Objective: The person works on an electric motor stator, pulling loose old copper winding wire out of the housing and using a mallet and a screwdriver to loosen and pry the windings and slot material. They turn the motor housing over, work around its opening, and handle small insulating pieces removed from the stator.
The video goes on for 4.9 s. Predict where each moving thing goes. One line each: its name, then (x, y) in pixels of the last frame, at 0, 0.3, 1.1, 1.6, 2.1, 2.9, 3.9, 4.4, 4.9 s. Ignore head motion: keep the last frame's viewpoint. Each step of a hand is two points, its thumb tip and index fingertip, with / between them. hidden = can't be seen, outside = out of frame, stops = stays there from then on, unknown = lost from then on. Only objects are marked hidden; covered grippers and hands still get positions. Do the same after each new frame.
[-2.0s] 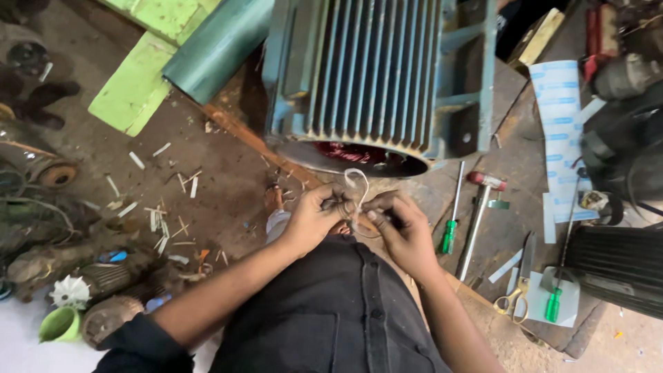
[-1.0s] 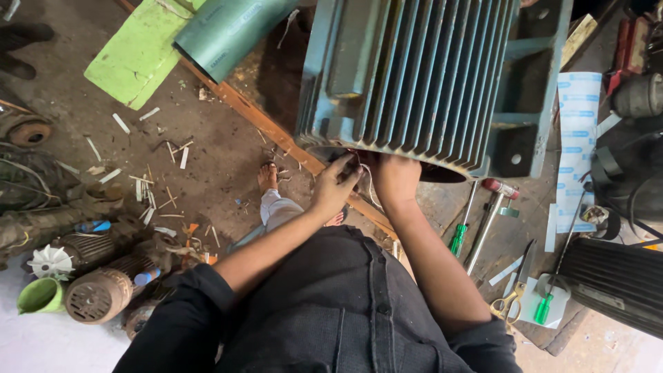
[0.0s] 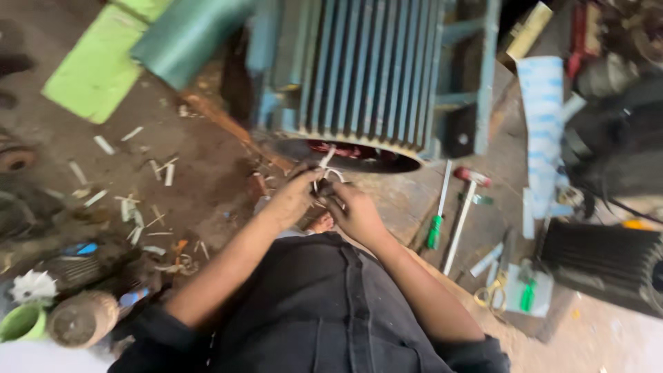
white binding string: (326, 171) (316, 191) (328, 173) (325, 169) (318, 166) hidden (318, 177) (320, 170) (321, 166)
left hand: (315, 174)/(319, 168) (315, 180)/(317, 175) (331, 164)/(322, 156) (330, 161)/(322, 155) (326, 153)/(323, 158) (329, 161)/(323, 161) (322, 165)/(325, 162) (321, 162)/(325, 159) (325, 160)/(321, 157)
right hand: (328, 201)/(330, 191) (329, 183)/(326, 169) (338, 158)/(342, 153) (329, 147)/(338, 147) (324, 146)/(335, 148) (325, 140)/(334, 133) (335, 165)/(334, 156) (331, 167)/(336, 162) (334, 166)/(332, 144)

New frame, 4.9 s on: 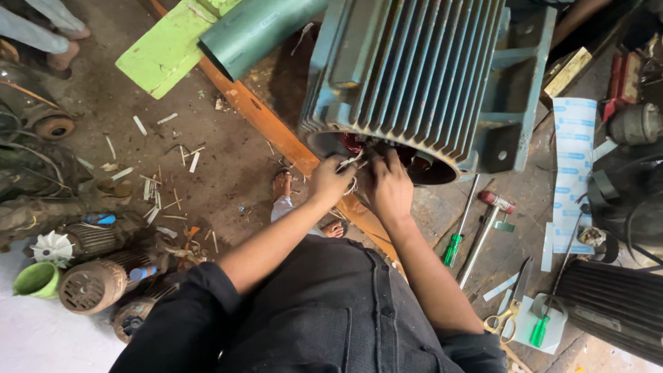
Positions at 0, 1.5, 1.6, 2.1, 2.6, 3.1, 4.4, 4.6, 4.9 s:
left hand: (356, 164)/(351, 161) (357, 164)/(357, 162) (356, 166)/(358, 163) (352, 176)/(355, 165) (349, 184)/(346, 169) (358, 163)/(349, 173) (350, 172)/(341, 166) (348, 164)/(347, 155) (355, 164)/(349, 161)
right hand: (366, 170)/(368, 148) (367, 166)/(368, 154) (365, 169)/(366, 162) (355, 164)/(362, 162) (360, 170)/(371, 162) (355, 185)/(362, 180) (349, 208)/(352, 199) (343, 208)/(347, 197) (341, 204)/(344, 194)

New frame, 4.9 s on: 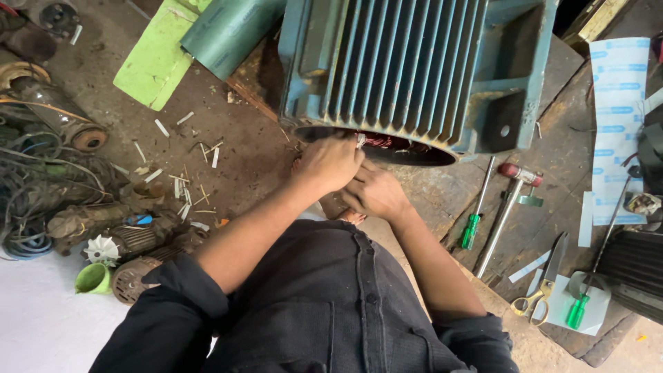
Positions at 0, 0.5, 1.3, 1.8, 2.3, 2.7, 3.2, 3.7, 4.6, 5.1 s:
white binding string: (359, 143) (361, 150) (350, 155) (354, 151) (354, 155) (358, 156) (350, 171) (363, 155) stops
left hand: (355, 150)/(350, 147) (354, 144)/(354, 136) (352, 157)/(359, 158) (355, 169)/(352, 160) (346, 162)/(341, 154) (353, 164)/(355, 155) (349, 151)/(352, 158) (353, 159)/(355, 152) (358, 147)/(347, 150) (354, 147)/(341, 144)
right hand: (344, 194)/(346, 183) (332, 183)/(328, 169) (341, 212)/(341, 202) (362, 158)/(359, 160) (357, 162)/(361, 153) (359, 156)/(363, 157) (370, 160)/(380, 150) (373, 157)/(375, 166) (359, 182)/(358, 165) (376, 197)/(378, 185)

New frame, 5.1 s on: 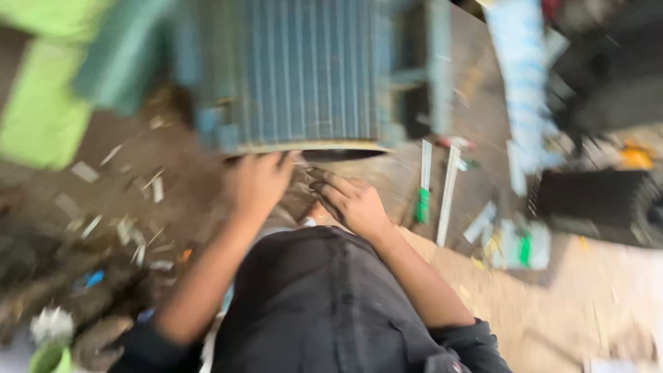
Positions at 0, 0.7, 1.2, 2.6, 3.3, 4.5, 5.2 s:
brass-handled scissors: (493, 240) (490, 236) (481, 225) (331, 179) (474, 194) (486, 193) (486, 193)
white binding string: (302, 166) (295, 159) (293, 156) (321, 188) hidden hidden (366, 201)
left hand: (294, 156)/(281, 156) (294, 156)/(293, 162) (292, 165)/(288, 170) (313, 197)/(306, 191) (356, 230)/(353, 218) (278, 231)/(280, 217) (316, 184)/(306, 158)
right hand: (328, 201)/(327, 188) (478, 246)/(501, 249) (471, 232)/(464, 231) (346, 209)/(352, 200) (468, 216)/(483, 218) (324, 237)/(332, 212) (439, 265)/(435, 254)

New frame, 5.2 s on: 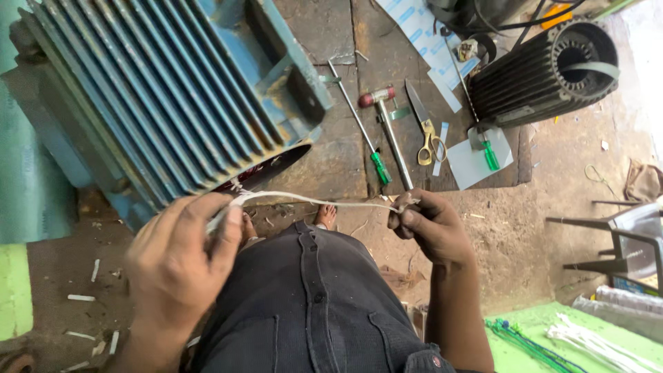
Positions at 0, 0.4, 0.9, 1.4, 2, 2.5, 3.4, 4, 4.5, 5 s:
blue finned motor stator housing: (161, 98) (161, 98) (161, 98) (161, 98) (161, 98) (161, 98) (175, 85) (195, 90) (243, 107) (248, 109)
white binding string: (306, 199) (372, 198) (367, 216) (282, 205) (349, 196) (338, 175) (299, 20) hidden hidden hidden
left hand: (243, 212)/(219, 195) (369, 204)/(359, 193) (350, 224)/(351, 215) (279, 202)/(282, 205) (321, 197)/(329, 200) (216, 220)/(206, 222) (103, 207)/(95, 163) (78, 184)/(90, 154) (52, 34)/(102, 25) (68, 194)/(115, 159)
right hand: (406, 216)/(399, 208) (393, 206)/(382, 205) (392, 224)/(399, 249) (592, 230)/(572, 231) (340, 203)/(335, 194) (371, 123)/(371, 124) outside outside (403, 122)/(382, 131) (385, 187)/(367, 185)

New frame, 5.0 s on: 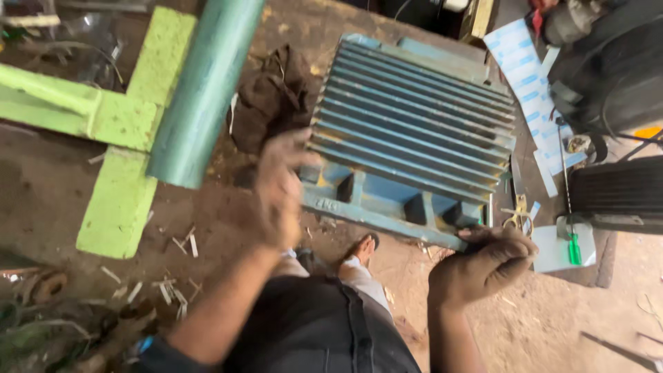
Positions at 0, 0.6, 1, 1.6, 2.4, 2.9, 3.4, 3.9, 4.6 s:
blue finned motor stator housing: (406, 140) (404, 146) (403, 140) (402, 139) (422, 117) (425, 114) (413, 160) stops
white binding string: hidden hidden (432, 227) (490, 200) (501, 192) (506, 163) (466, 223) (431, 276) (429, 230)
left hand: (286, 167)/(310, 149) (288, 88)/(295, 101) (338, 12)/(344, 38) (290, 44)/(302, 65) (338, 212)/(335, 207) unknown
right hand: (520, 249)/(495, 240) (387, 255)/(381, 257) (507, 211)/(485, 206) (529, 151)/(508, 155) (538, 161)/(526, 156) (555, 141)/(552, 123) (540, 235)/(520, 224) (463, 249)/(455, 244) (428, 237)/(434, 231)

